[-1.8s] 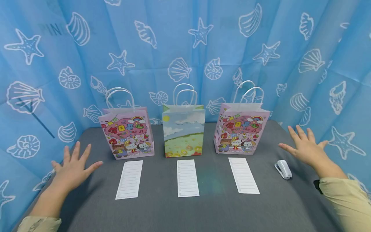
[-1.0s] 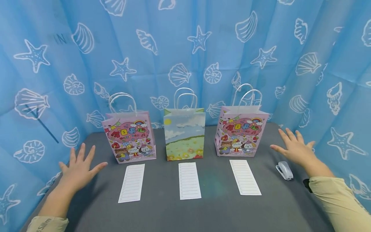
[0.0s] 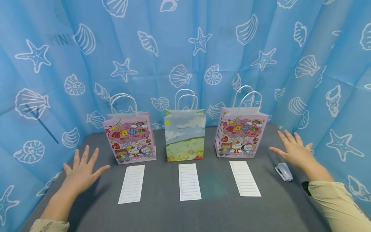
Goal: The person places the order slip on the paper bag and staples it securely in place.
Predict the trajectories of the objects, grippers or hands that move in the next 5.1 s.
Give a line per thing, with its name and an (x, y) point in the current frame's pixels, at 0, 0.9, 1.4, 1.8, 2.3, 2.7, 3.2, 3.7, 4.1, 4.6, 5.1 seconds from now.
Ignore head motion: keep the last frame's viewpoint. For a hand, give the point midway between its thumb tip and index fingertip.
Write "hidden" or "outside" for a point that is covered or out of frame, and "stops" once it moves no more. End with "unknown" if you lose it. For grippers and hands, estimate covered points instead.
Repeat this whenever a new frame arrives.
left hand: (108, 157) (111, 153) (124, 162) (143, 167) (174, 172) (188, 175) (199, 173) (208, 174) (216, 172) (229, 169) (237, 168)
right hand: (278, 138) (275, 139) (272, 144) (270, 146) (262, 156) (259, 160) (256, 163) (256, 162) (253, 166) stops

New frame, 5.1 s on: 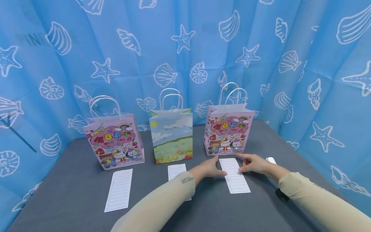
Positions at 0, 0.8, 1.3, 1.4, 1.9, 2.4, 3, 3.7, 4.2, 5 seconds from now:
white order slip: (234, 175) (235, 175) (235, 175) (235, 175) (236, 176) (235, 172) (237, 168) (233, 155) (234, 150) (232, 133)
left hand: (226, 165) (227, 166) (227, 167) (227, 167) (230, 171) (231, 161) (232, 160) (230, 149) (231, 139) (225, 111)
right hand: (241, 162) (239, 163) (239, 166) (239, 166) (241, 169) (240, 164) (242, 149) (245, 139) (246, 134) (247, 119)

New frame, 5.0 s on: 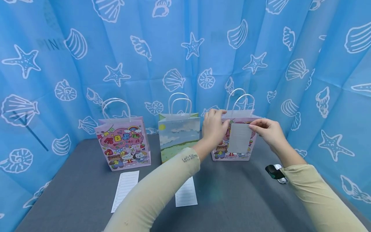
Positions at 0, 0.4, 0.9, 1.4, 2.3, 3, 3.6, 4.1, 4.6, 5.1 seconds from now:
right hand: (255, 125) (255, 122) (254, 120) (255, 112) (251, 117) (269, 133) (277, 148) unknown

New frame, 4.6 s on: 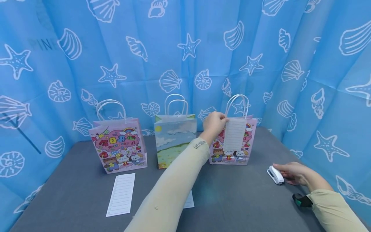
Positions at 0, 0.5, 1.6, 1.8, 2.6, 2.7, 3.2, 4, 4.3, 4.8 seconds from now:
small white stapler: (275, 175) (274, 175) (273, 169) (275, 164) (271, 151) (271, 150) (266, 148) (264, 136) (260, 131) (253, 121)
right hand: (279, 169) (279, 171) (275, 166) (274, 161) (271, 149) (271, 149) (269, 142) (265, 132) (261, 127) (253, 119)

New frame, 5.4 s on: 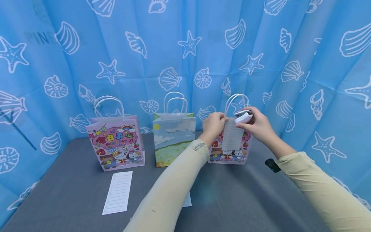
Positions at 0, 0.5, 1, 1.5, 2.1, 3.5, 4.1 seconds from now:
small white stapler: (243, 117) (238, 116) (236, 116) (235, 117) (234, 116) (262, 114) (274, 129)
left hand: (231, 119) (231, 120) (231, 119) (231, 119) (231, 120) (227, 114) (224, 125)
right hand: (243, 117) (237, 116) (235, 118) (235, 120) (234, 120) (262, 111) (269, 126)

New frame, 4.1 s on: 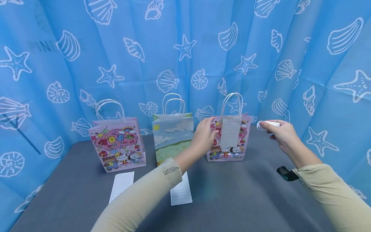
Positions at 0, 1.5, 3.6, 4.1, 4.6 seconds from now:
small white stapler: (268, 126) (268, 150) hidden hidden (263, 171)
left hand: (220, 123) (209, 143) (199, 160) (192, 164) (183, 168)
right hand: (263, 123) (273, 144) unknown

